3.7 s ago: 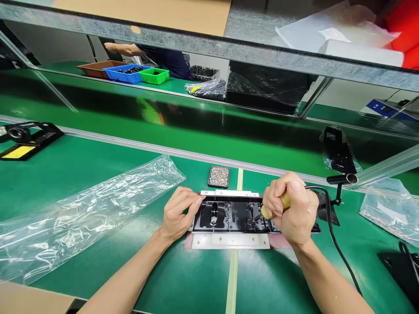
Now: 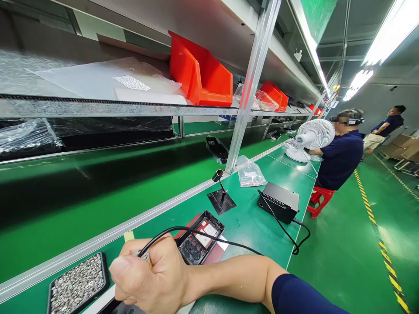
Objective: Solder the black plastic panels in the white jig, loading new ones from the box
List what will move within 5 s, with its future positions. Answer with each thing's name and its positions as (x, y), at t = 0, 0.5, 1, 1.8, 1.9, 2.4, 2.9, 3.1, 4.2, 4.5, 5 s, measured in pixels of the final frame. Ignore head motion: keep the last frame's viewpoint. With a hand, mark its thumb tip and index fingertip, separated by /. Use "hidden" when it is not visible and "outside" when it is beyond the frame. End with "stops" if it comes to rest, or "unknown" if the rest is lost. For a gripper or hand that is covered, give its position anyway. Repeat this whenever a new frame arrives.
yellow-handled corded soldering iron: (141, 263) (143, 264) (148, 270) (125, 294) stops
right hand: (106, 264)/(134, 276) (98, 269)/(138, 273) (107, 261)/(136, 297) (115, 253)/(143, 278) (116, 251)/(142, 279) (116, 250)/(142, 281) (116, 251)/(142, 280) (115, 252)/(142, 279) (118, 252)/(145, 279) (117, 254)/(146, 280) (117, 255)/(145, 279)

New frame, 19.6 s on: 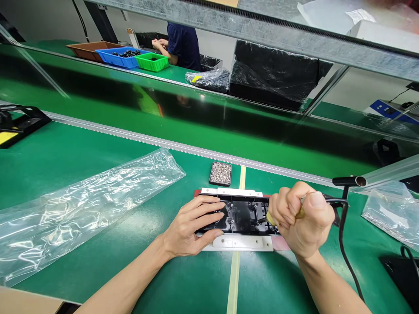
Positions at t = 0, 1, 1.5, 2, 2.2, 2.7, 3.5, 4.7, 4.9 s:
yellow-handled corded soldering iron: (293, 213) (292, 212) (292, 212) (292, 211) (292, 211) (292, 212) (297, 213) (293, 192) (292, 192)
right hand: (311, 187)/(298, 218) (311, 187)/(297, 217) (309, 187)/(297, 218) (308, 186)/(296, 216) (307, 185)/(296, 216) (308, 186)/(297, 217) (310, 185)/(301, 214) (311, 162)/(298, 190) (309, 162)/(297, 190)

